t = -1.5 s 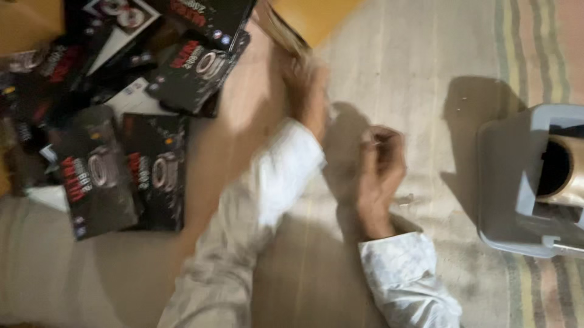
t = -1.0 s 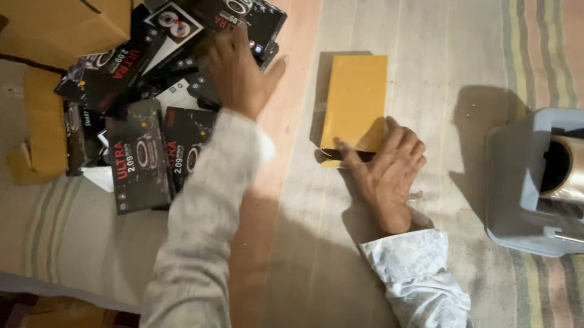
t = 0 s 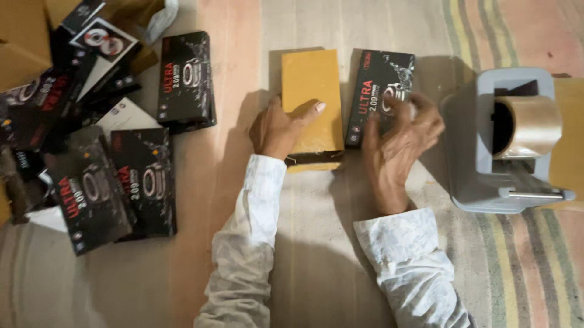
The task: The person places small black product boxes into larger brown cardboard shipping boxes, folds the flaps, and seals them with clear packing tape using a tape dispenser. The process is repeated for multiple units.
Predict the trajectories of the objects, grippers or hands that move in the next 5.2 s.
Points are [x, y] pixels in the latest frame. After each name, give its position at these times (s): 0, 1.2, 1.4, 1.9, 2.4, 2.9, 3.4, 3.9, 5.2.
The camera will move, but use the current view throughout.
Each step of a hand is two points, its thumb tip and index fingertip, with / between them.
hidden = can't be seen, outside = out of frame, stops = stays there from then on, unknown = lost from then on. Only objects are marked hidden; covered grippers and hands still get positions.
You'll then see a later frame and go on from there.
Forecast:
flat yellow-brown cardboard box: [312, 108] [287, 121] [289, 122] [279, 129] [269, 131] [266, 131] [274, 125] [359, 124] [358, 139]
black smartwatch box: [381, 98] [392, 93] [392, 93] [389, 88] [457, 111] [410, 105] [301, 133] [350, 113] [353, 140]
left hand: [318, 106]/[279, 96] [345, 119]/[323, 106] [338, 112]/[321, 108] [320, 99]/[297, 121] [313, 106]/[301, 116] [303, 94]/[304, 111] [276, 83]/[288, 107] [344, 119]/[289, 95] [322, 124]/[335, 103]
right hand: [377, 117]/[387, 104] [361, 120]/[364, 110] [354, 119]/[353, 125] [375, 118]/[418, 93] [404, 141]/[415, 112] [348, 148]/[362, 128] [323, 157]/[326, 117] [395, 126]/[415, 116] [416, 140]/[426, 117]

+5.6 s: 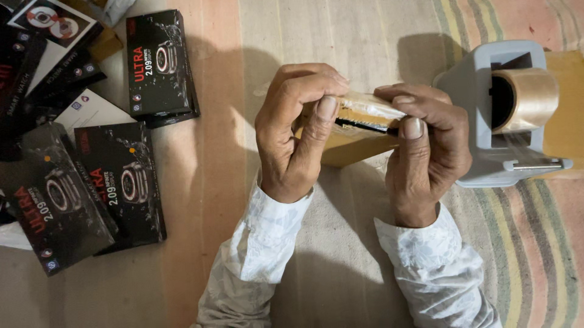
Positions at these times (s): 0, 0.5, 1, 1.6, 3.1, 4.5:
flat yellow-brown cardboard box: [354, 129] [344, 120] [324, 116] [321, 124] stops
left hand: [328, 98]/[335, 100] [329, 111]/[317, 79] [352, 152]/[382, 80] [445, 226]/[467, 178] [439, 217]/[484, 171] [364, 161]/[354, 60]
right hand: [412, 119]/[406, 110] [362, 123]/[376, 114] [398, 97]/[406, 103] [545, 124]/[567, 136] [519, 181]/[505, 186] [372, 97]/[398, 95]

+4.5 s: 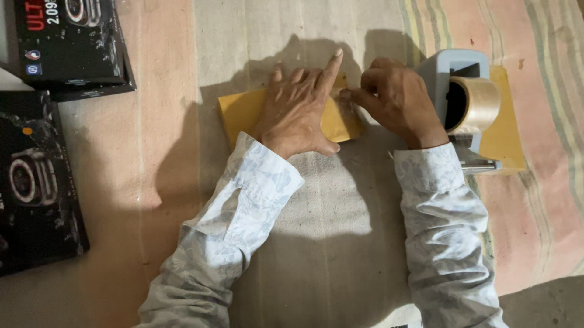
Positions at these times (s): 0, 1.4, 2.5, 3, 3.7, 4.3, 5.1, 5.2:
flat yellow-brown cardboard box: [290, 117] [379, 76] [390, 100] [330, 74] [319, 92] [304, 98] [296, 95] [300, 96]
left hand: [331, 157]/[332, 50] [375, 76]/[349, 39] [414, 113]/[427, 65] [318, 33]/[286, 30] [285, 42]/[262, 46] [286, 60]/[259, 60] [301, 102]/[283, 46] [281, 70]/[274, 44]
right hand: [344, 92]/[368, 94] [379, 85]/[408, 59] [436, 89]/[412, 80] [401, 83]/[375, 74] [356, 59]/[373, 64] [346, 59]/[348, 65] [312, 79]/[343, 62] [336, 65]/[353, 52]

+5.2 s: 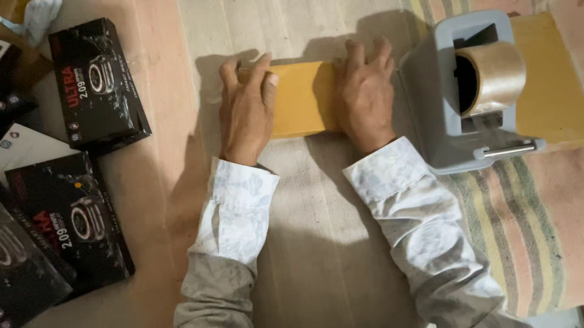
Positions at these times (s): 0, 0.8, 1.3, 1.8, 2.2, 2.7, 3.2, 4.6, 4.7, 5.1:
flat yellow-brown cardboard box: [299, 98] [304, 90] [303, 103] [299, 104] [300, 100] [297, 103] [297, 75] [314, 113] [313, 112] [308, 114]
left hand: [275, 78]/[265, 53] [256, 77]/[253, 38] [266, 73]/[259, 44] [275, 74]/[252, 51] [272, 65]/[251, 57] [262, 69]/[240, 73] [282, 63]/[264, 61] [283, 71]/[263, 78] [302, 87]/[275, 87] [297, 89]/[252, 79]
right hand: [333, 57]/[350, 38] [368, 59]/[352, 23] [321, 85]/[332, 44] [308, 73]/[333, 32] [317, 64]/[337, 49] [329, 59]/[344, 57] [309, 64]/[342, 45] [344, 76]/[362, 66] [326, 96]/[352, 69] [313, 94]/[358, 60]

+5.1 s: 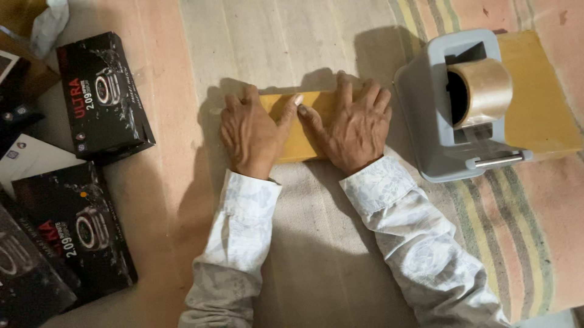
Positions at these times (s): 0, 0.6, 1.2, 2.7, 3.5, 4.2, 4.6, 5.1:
flat yellow-brown cardboard box: [303, 127] [336, 136] [540, 86] hidden hidden [506, 99] stops
black smartwatch box: [99, 95] [99, 95] [99, 95] [127, 81] [228, 124] [312, 92] [300, 68] [300, 68]
deep brown cardboard box with open flaps: hidden hidden hidden hidden outside [221, 124] [223, 147] [235, 138]
left hand: [292, 103]/[250, 95] [276, 96]/[259, 51] [219, 57]/[223, 48] [175, 106]/[120, 100] outside [243, 211]/[236, 202] [211, 217]/[176, 204] [228, 174]/[201, 150]
right hand: [307, 108]/[347, 76] [354, 102]/[358, 85] outside [266, 129]/[272, 124] [242, 155]/[263, 124] [306, 96]/[319, 77] [303, 111]/[300, 94] [294, 114]/[294, 100]

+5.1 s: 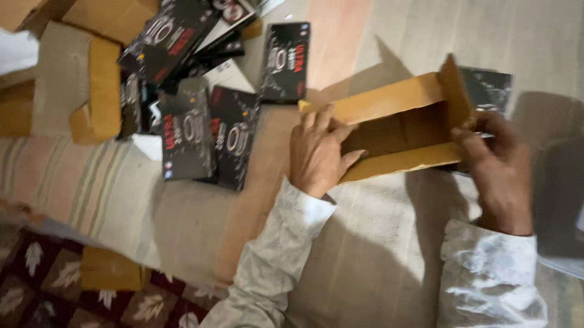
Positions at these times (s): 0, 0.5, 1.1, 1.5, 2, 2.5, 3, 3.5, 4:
black smartwatch box: [484, 96] [484, 96] [484, 96] [491, 100] [576, 97] [415, 141] [427, 137] [437, 157] [429, 167]
deep brown cardboard box with open flaps: [392, 128] [380, 132] [379, 119] [386, 118] [407, 118] [412, 139] [427, 133] [436, 154] [414, 159]
left hand: [363, 154]/[356, 125] [333, 128]/[328, 99] [322, 114]/[332, 94] [335, 121]/[354, 83] [334, 110]/[370, 84] [351, 119]/[384, 99] [365, 123]/[380, 116] [390, 169]/[410, 121] [401, 188]/[435, 127]
right hand: [466, 130]/[466, 120] [443, 159]/[437, 159] [484, 145]/[460, 155] [473, 130]/[512, 126] outside [445, 124]/[485, 91] [471, 148]/[480, 146] [527, 181]/[536, 136] [511, 182]/[511, 151]

